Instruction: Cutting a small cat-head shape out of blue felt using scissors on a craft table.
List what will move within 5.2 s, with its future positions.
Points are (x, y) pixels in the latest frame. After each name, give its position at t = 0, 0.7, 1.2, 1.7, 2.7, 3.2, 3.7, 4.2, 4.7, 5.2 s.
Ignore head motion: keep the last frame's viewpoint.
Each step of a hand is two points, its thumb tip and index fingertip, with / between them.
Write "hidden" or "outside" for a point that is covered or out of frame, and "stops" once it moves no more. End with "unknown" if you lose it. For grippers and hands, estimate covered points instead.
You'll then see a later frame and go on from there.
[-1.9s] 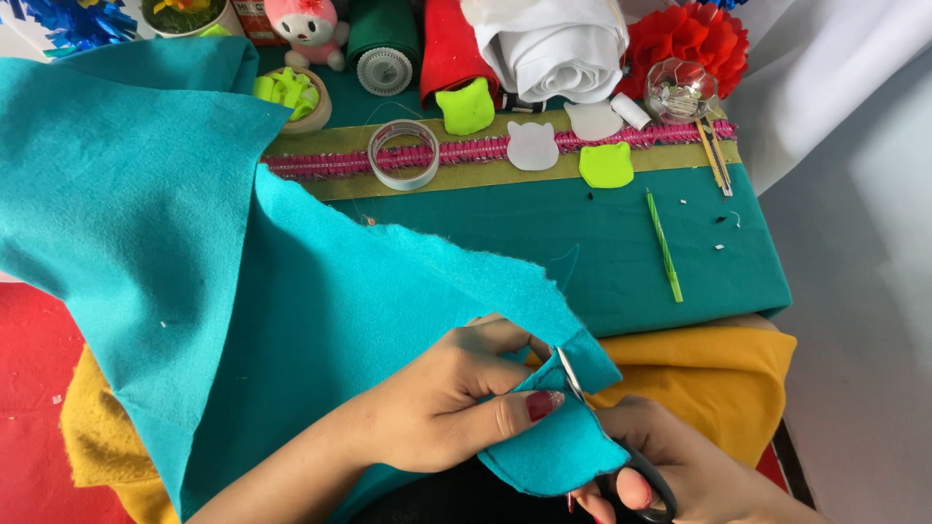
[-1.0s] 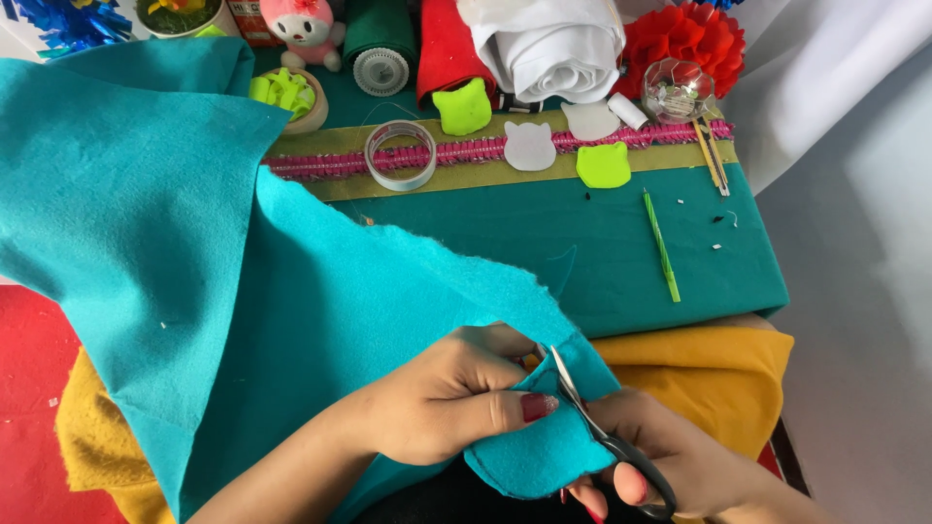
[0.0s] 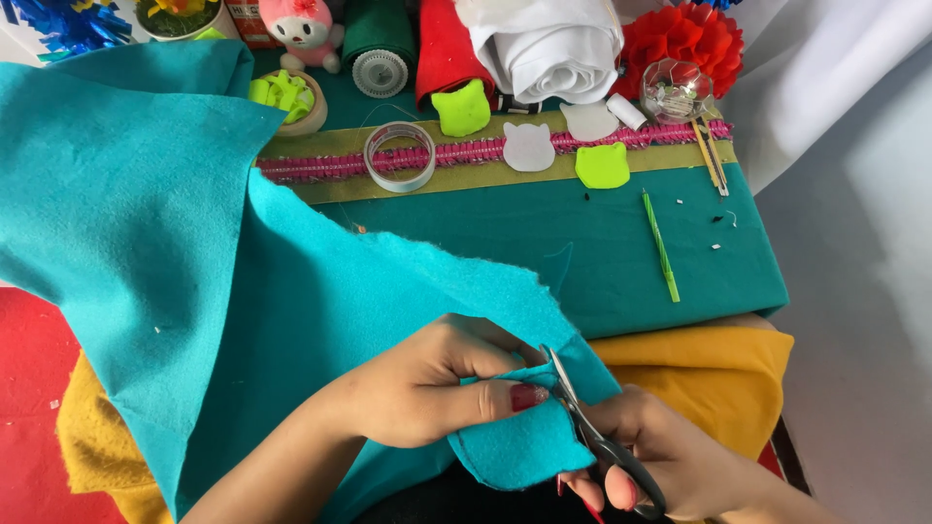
black-handled scissors: (585, 425) (595, 404) (596, 409) (590, 405) (597, 407) (594, 405) (601, 411) stops
small blue felt cat-head cutout: (520, 434) (502, 351) (498, 366) (497, 371) (495, 366) (508, 388) (492, 387) (484, 385) (480, 378) (486, 377)
left hand: (535, 397)/(481, 419) (539, 353)/(542, 342) (539, 367)/(502, 327) (537, 368)/(494, 321) (531, 364)/(490, 320) (547, 382)/(503, 340) (535, 382)/(487, 325) (530, 383)/(477, 319) (528, 384)/(466, 312) (533, 381)/(467, 309)
right hand: (628, 470)/(586, 495) (623, 457)/(567, 464) (633, 468)/(562, 460) (624, 461)/(558, 457) (629, 468)/(572, 469) (635, 461)/(578, 469) (641, 469)/(573, 454) (601, 461)/(577, 457) (621, 469)/(585, 457) (627, 467)/(582, 459)

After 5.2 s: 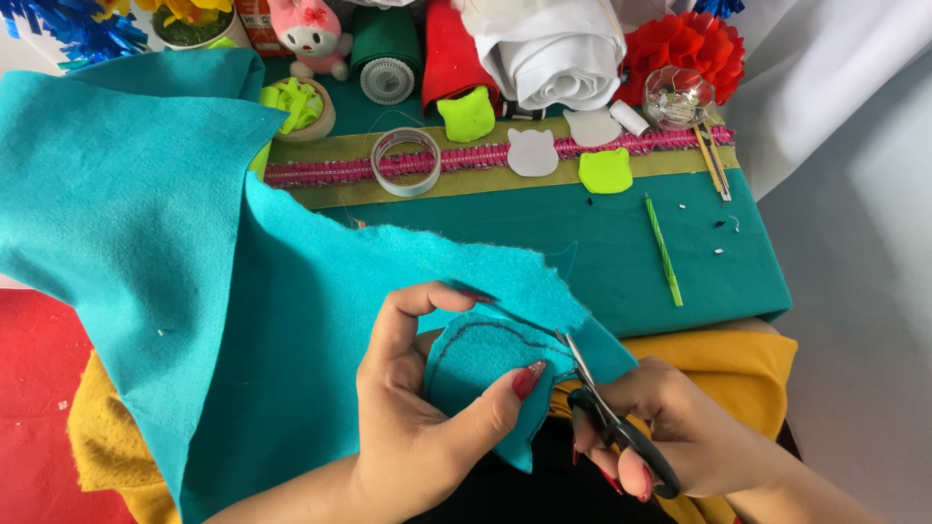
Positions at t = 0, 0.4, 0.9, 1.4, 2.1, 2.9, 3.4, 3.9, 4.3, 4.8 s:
black-handled scissors: (603, 408) (603, 407) (601, 406) (601, 413) (594, 369) (609, 258) (605, 381) (621, 444) (612, 412) (606, 405)
small blue felt cat-head cutout: (489, 376) (487, 372) (498, 363) (496, 356) (511, 346) (511, 255) (517, 320) (527, 357) (533, 352) (529, 349)
large blue felt sheet: (262, 284) (265, 282) (267, 279) (269, 278) (284, 272) (290, 267) stops
left hand: (535, 380)/(471, 308) (533, 374)/(461, 300) (521, 375)/(530, 364) (545, 379)/(524, 369) (539, 342)/(531, 339) (520, 254)/(521, 240) (548, 343)/(545, 333) (578, 382)/(564, 380) (578, 368)/(572, 356) (581, 363)/(566, 358)
right hand: (627, 464)/(583, 458) (640, 471)/(582, 459) (631, 472)/(584, 463) (639, 474)/(581, 467) (616, 414)/(569, 423) (636, 260)/(571, 299) (628, 432)/(573, 435) (584, 476)/(595, 491) (630, 451)/(620, 468) (619, 457)/(621, 463)

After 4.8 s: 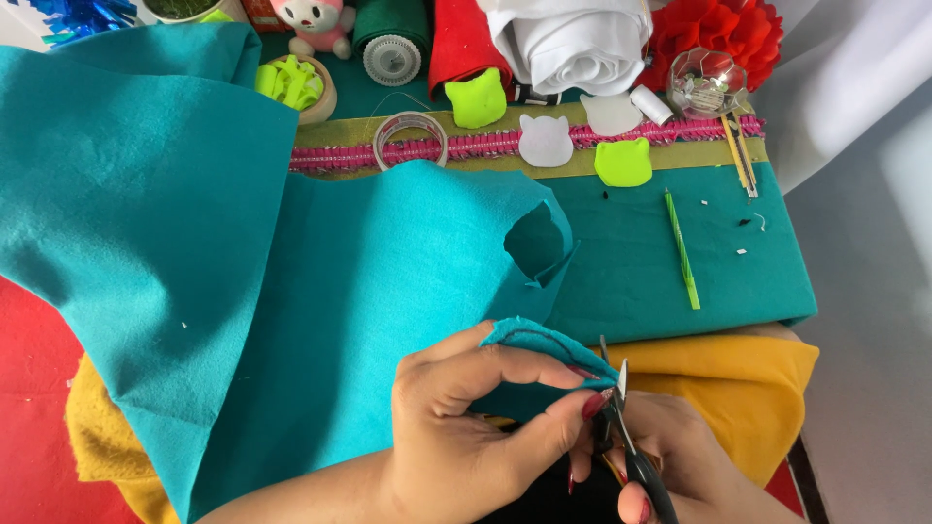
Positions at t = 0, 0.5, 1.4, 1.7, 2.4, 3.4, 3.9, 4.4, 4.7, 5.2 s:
black-handled scissors: (620, 426) (629, 435) (632, 448) (639, 450) (643, 447) (647, 456) (653, 462) (659, 449) (659, 451) (655, 458)
small blue felt cat-head cutout: (539, 370) (544, 377) (538, 387) (539, 387) (544, 390) (565, 390) (565, 391) (573, 398) (574, 401) (571, 411)
left hand: (597, 388)/(580, 382) (602, 401)/(582, 393) (598, 416)/(547, 334) (601, 432)/(506, 294) (603, 446)/(515, 295) (611, 448)/(605, 413) (629, 440)/(619, 487) (630, 439)/(620, 515) (634, 442)/(621, 515) (636, 449)/(615, 518)
right hand: (636, 495)/(633, 486) (652, 493)/(616, 497) (634, 503)/(594, 481) (653, 505)/(590, 473) (598, 456)/(607, 483) (621, 481)/(597, 472) (653, 514)/(606, 482) (638, 474)/(647, 466) (638, 489)/(640, 466) (616, 476)/(596, 466)

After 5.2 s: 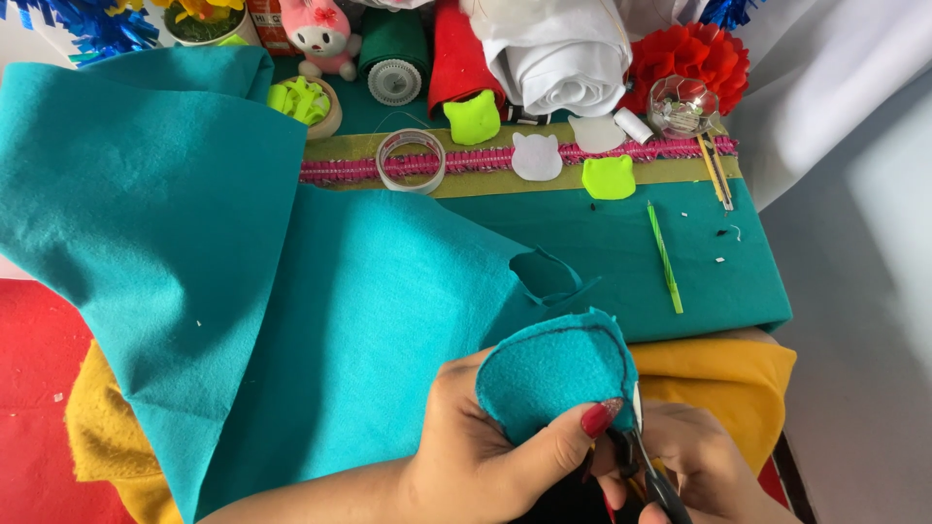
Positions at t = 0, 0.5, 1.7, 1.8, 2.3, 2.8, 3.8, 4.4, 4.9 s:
black-handled scissors: (642, 454) (644, 460) (652, 468) (650, 464) (650, 466) (645, 463) (646, 468) (667, 478) (664, 479)
small blue felt cat-head cutout: (558, 377) (563, 388) (573, 393) (572, 391) (577, 396) (576, 394) (588, 401) (601, 408) (599, 409)
left hand: (614, 404)/(598, 471) (615, 417)/(608, 472) (625, 420)/(612, 480) (626, 419)/(617, 485) (633, 424)/(625, 486) (628, 425)/(623, 477) (642, 428)/(630, 480) (635, 425)/(633, 468) (628, 427)/(628, 438)
right hand: (605, 470)/(587, 467) (632, 499)/(629, 477) (630, 483)/(640, 476) (633, 502)/(630, 475) (595, 454)/(615, 471) (594, 467)/(604, 457) (614, 495)/(619, 482) (612, 483)/(606, 483) (602, 473)/(611, 477)

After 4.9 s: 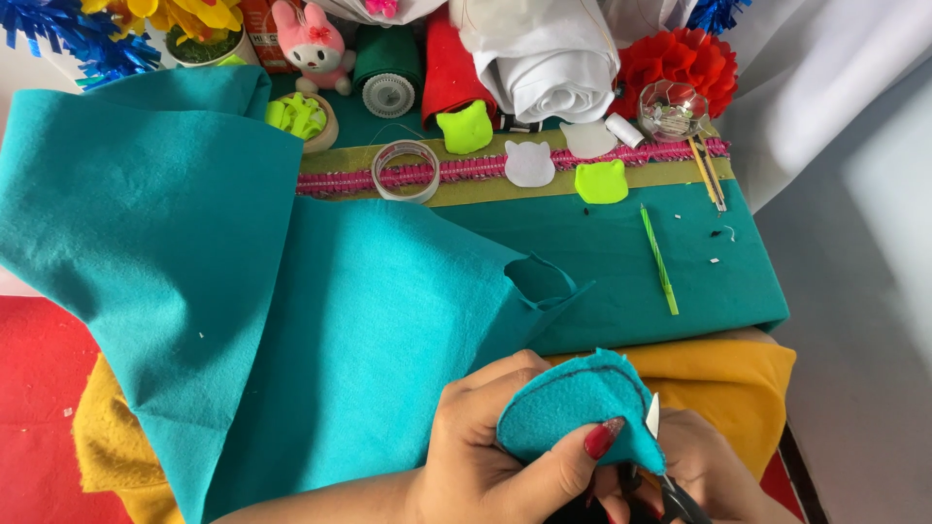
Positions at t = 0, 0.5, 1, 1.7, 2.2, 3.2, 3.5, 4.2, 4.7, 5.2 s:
black-handled scissors: (664, 480) (667, 483) (668, 484) (653, 472) (658, 481) (646, 475) (641, 468) (638, 465) (646, 473) (640, 463)
small blue felt cat-head cutout: (580, 409) (588, 423) (589, 428) (579, 425) (580, 430) (569, 433) (565, 430) (559, 432) stops
left hand: (607, 425)/(609, 437) (610, 446)/(606, 442) (610, 451)/(602, 450) (600, 445)/(576, 438) (612, 441)/(605, 438) (602, 442)/(595, 434) (596, 435)/(587, 434) (596, 437)/(587, 432) (602, 443)/(594, 435) (602, 444)/(591, 436)
right hand: (602, 476)/(611, 480) (597, 465)/(618, 473) (601, 457)/(627, 472) (613, 484)/(623, 482) (595, 462)/(619, 470) (600, 485)/(609, 480) (593, 478)/(612, 482) (599, 488)/(610, 478) (598, 450)/(617, 465) (599, 473)/(609, 462)

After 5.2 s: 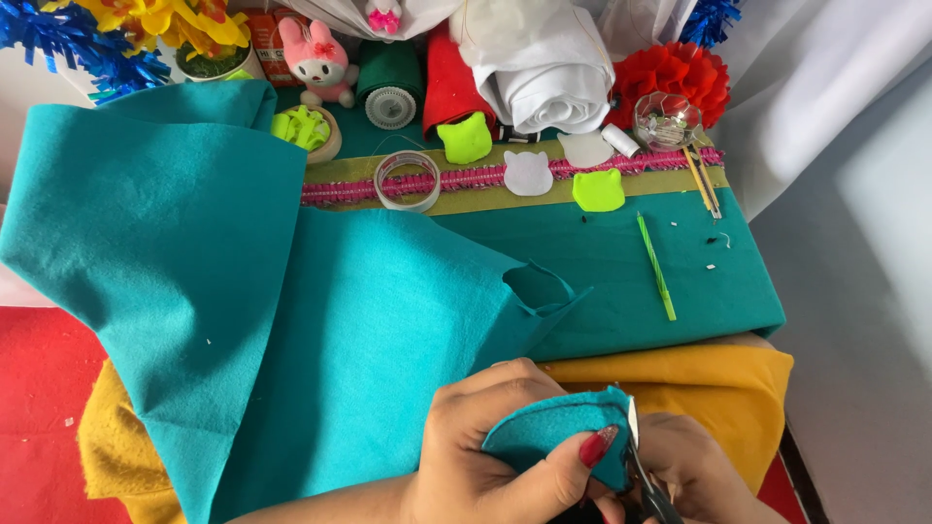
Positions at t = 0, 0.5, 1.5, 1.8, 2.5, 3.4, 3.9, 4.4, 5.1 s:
small blue felt cat-head cutout: (562, 434) (565, 433) (564, 434) (557, 427) (568, 431) (568, 408) (558, 394) (560, 393) (545, 392)
left hand: (600, 438)/(590, 433) (602, 437)/(601, 428) (602, 439)/(574, 443) (600, 434)/(581, 439) (604, 433)/(597, 442) (595, 464)/(610, 399) (576, 419)/(568, 398) (583, 434)/(553, 390) (602, 424)/(559, 364)
right hand: (600, 479)/(611, 468) (588, 463)/(603, 472) (623, 455)/(635, 470) (590, 460)/(602, 467) (596, 471)/(610, 481) (640, 502)/(596, 477) (593, 471)/(591, 488) (592, 459)/(615, 485) (612, 484)/(610, 477)

